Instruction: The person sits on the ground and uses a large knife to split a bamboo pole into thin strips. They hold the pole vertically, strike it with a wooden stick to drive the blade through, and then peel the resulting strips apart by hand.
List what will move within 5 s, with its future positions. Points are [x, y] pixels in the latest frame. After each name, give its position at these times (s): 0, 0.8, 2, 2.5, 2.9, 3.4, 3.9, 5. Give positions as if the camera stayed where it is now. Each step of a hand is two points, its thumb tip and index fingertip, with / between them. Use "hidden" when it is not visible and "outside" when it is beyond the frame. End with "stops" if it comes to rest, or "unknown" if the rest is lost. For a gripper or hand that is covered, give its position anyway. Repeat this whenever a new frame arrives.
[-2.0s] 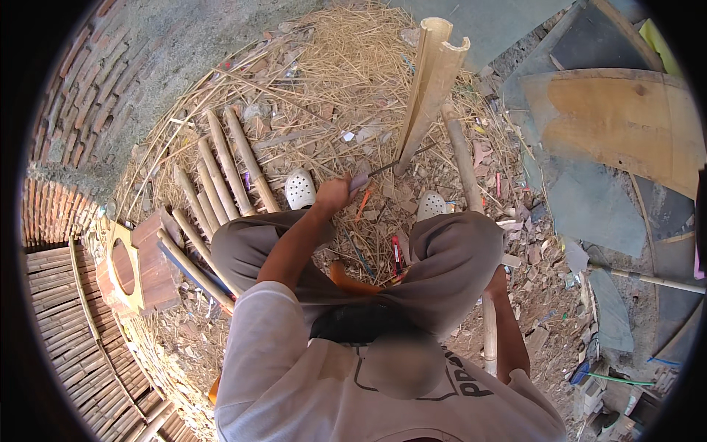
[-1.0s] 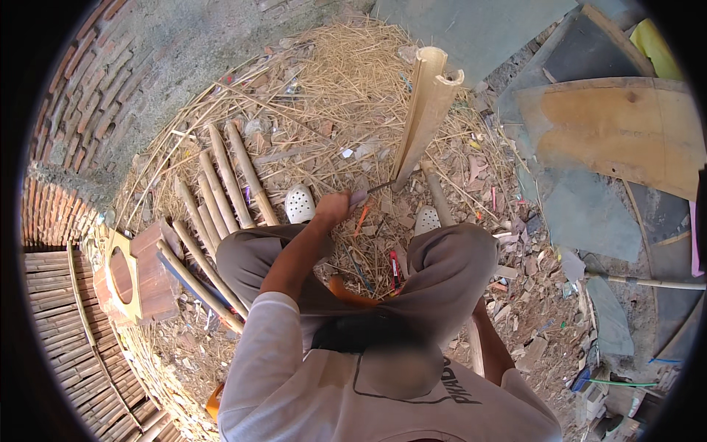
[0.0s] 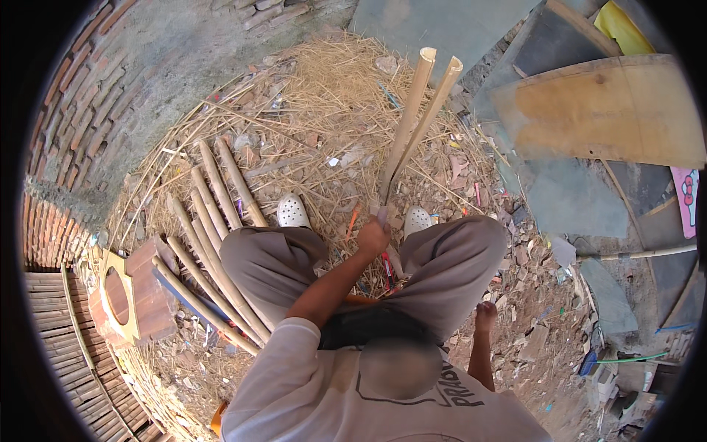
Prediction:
large knife with pale handle: [387, 199] [399, 219] stops
bamboo half: [408, 119] [401, 116] [406, 126] [405, 119] [404, 117] [358, 111] [227, 117] [171, 94]
bamboo half: [426, 119] [416, 129] [422, 136] [422, 140] [422, 142] [463, 181] [523, 188] [579, 188]
thin bamboo sliver: hidden hidden hidden hidden hidden hidden [296, 126] [468, 93]
left hand: [387, 223]/[374, 221] [387, 163]/[357, 146] [433, 32]/[428, 51] [436, 30]/[433, 47] [427, 25]/[424, 40] [328, 15]/[333, 24] [114, 119]/[118, 120] [62, 127]/[75, 117]
right hand: [476, 305]/[482, 304] [417, 86]/[423, 71] [425, 100]/[437, 83] [430, 103]/[444, 88] [433, 112]/[448, 102] [487, 166]/[505, 171] [624, 252]/[626, 250] [636, 284]/[634, 284]

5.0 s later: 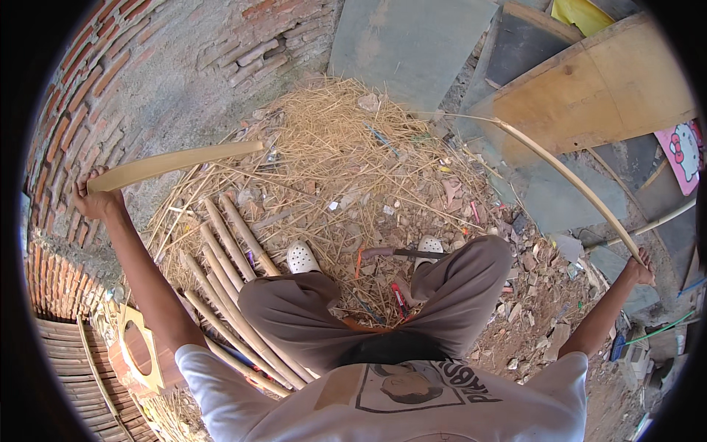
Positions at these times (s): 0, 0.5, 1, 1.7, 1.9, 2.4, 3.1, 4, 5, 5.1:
bamboo half: [177, 159] [279, 146] [324, 170] [342, 166] [343, 169] [323, 171] [290, 184] [169, 116] [225, 119] [220, 120]
bamboo half: [577, 182] [551, 181] [450, 176] [395, 160] [394, 160] [370, 146] [317, 140] [246, 3] [323, 35] [324, 37]
thin bamboo sliver: [453, 115] hidden hidden hidden hidden hidden hidden [504, 153] [527, 184] [524, 168]
left hand: [78, 189]/[90, 181] [154, 107]/[192, 97] [322, 83]/[311, 83] [382, 107]/[375, 83] [382, 112]/[377, 86] [344, 103]/[331, 93] [259, 124]/[241, 109] unknown
right hand: [651, 261]/[648, 262] [628, 171]/[632, 150] [463, 126]/[455, 109] [377, 100]/[364, 54] [378, 98]/[351, 52] [415, 147]/[420, 130] [407, 186]/[406, 186] [461, 94]/[462, 93] [459, 139]/[460, 142] [458, 142]/[460, 143]

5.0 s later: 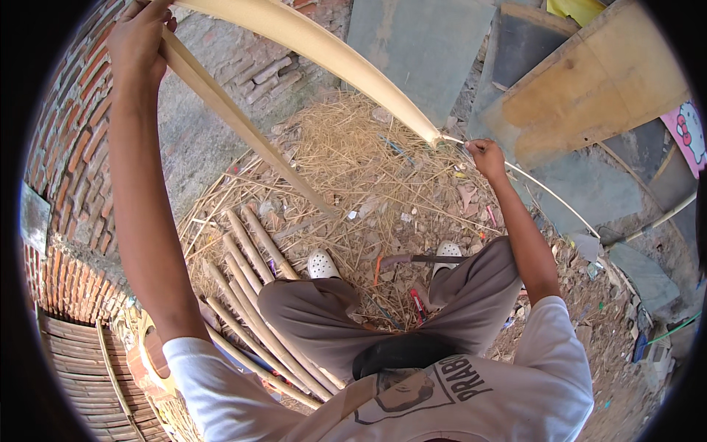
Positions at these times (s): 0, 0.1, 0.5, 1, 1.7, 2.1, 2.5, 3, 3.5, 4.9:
large knife with pale handle: [423, 259] [423, 259] [423, 259] [423, 259] [423, 259] [423, 259] [423, 259] [423, 259] hidden [428, 273]
bamboo half: [245, 130] [242, 132] [243, 167] [190, 172] [228, 187] [322, 158] [272, 196] [294, 242] stops
bamboo half: [326, 53] [327, 55] [305, 65] [160, 123] [263, 142] [438, 130] [486, 160] [470, 165] [345, 204] [329, 182]
thin bamboo sliver: [536, 182] [532, 166] [542, 200] [517, 99] hidden hidden hidden hidden hidden hidden
left hand: outside outside [172, 17]/[163, 35] [124, 42]/[116, 45] [227, 32]/[213, 25] outside [173, 202]/[178, 211] [208, 289]/[203, 295] [358, 167]/[348, 147] [281, 163]/[338, 157]
right hand: [467, 143]/[468, 146] [466, 145]/[468, 147] [495, 161]/[496, 159] [520, 71]/[526, 69] [312, 174]/[322, 128] [415, 109]/[419, 111] [462, 157]/[466, 159] [451, 162]/[455, 163] [345, 242]/[348, 233] [439, 239]/[438, 245]

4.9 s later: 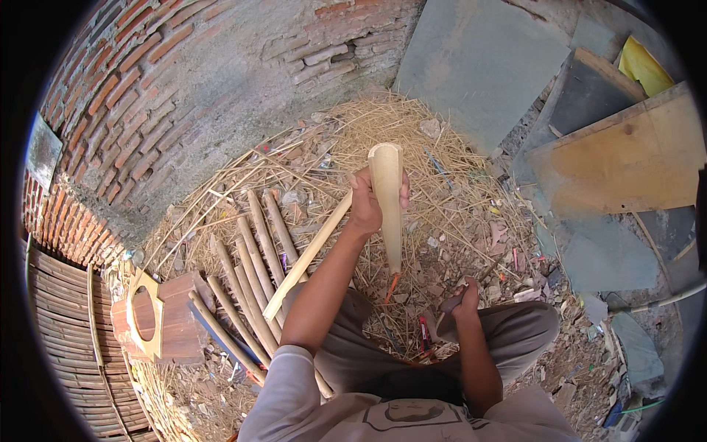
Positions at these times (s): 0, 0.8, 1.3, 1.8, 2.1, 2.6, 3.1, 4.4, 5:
large knife with pale handle: [447, 309] [485, 246] [480, 242] [482, 239] [484, 240] [483, 242] [506, 228] [475, 233] [474, 234]
bamboo half: [390, 210] [464, 230] [462, 229] [461, 229] [462, 228] [467, 225] [467, 227] [458, 228] [451, 223]
left hand: [340, 175]/[404, 181] [450, 184]/[477, 201] [447, 178]/[475, 200] [444, 178]/[475, 200] [444, 178]/[475, 199] [452, 188]/[478, 204] [453, 183]/[479, 198] [440, 182]/[466, 199] [427, 187]/[454, 197]
right hand: [467, 277]/[464, 282] [469, 361]/[471, 360] [467, 352]/[469, 353] [468, 353]/[470, 353] [469, 351]/[471, 351] [467, 351]/[469, 352] [476, 357]/[479, 355] [463, 346]/[466, 347] [463, 347]/[464, 346]

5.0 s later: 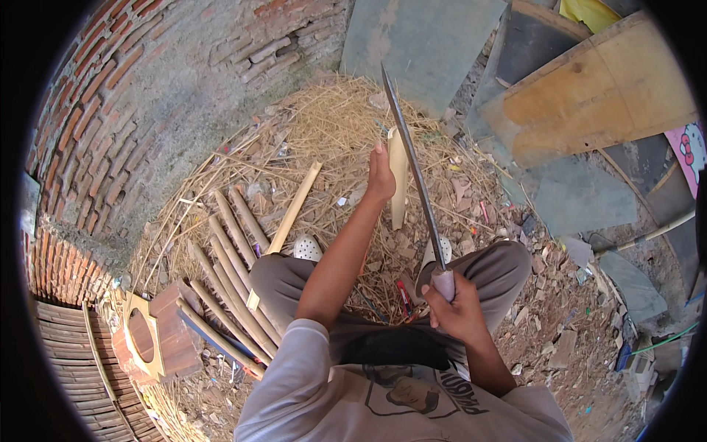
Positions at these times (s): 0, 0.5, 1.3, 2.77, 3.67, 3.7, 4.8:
large knife with pale handle: [418, 179] [420, 177] [422, 182] [434, 182] [459, 181] [454, 180] [469, 160]
bamboo half: [399, 177] [401, 175] [403, 181] [399, 175] [416, 183] [410, 182] [413, 170]
left hand: [367, 146]/[398, 153] [372, 148]/[408, 156] [374, 148]/[410, 161] [494, 121]/[466, 62] [580, 89]/outside [557, 111]/[528, 19] [380, 115]/[391, 110]
right hand: [424, 288]/[427, 289] [427, 287]/[431, 288] [424, 287]/[431, 291] [442, 274]/[447, 279] [464, 273]/[472, 278] [465, 273]/[473, 278] [526, 228]/[527, 228]

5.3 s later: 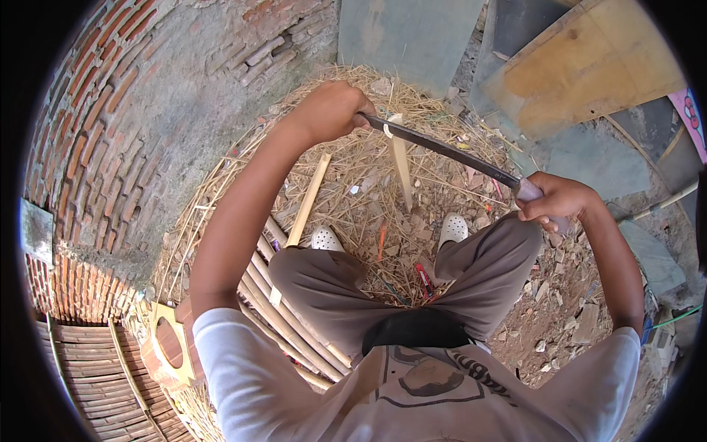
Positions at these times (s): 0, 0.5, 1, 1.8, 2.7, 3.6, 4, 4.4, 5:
large knife with pale handle: [453, 154] [448, 149] [436, 153] [432, 169] [417, 206] [428, 219] [405, 201] [425, 225] [411, 208]
bamboo half: [402, 166] [397, 164] [403, 157] [406, 160] [405, 167] [416, 175] [393, 158] [407, 157] [389, 149]
narrow bamboo strip: hidden hidden hidden [392, 142] [392, 165] [401, 182] [373, 168] [389, 167] [373, 164]
left hand: [362, 124]/[371, 119] [350, 124]/[356, 120] [356, 102]/[357, 69] [392, 140]/[383, 124] [390, 152]/[379, 135] [420, 149]/[410, 137] [376, 125]/[365, 117] [410, 132]/[400, 122] [381, 123]/[370, 115]
right hand: [524, 220]/[533, 215] [521, 202]/[525, 203] [478, 230]/[490, 230] [454, 254]/[460, 256] [428, 267]/[432, 264] [443, 261]/[444, 260] [432, 249]/[437, 241] [433, 256]/[437, 254] [439, 244]/[445, 238]

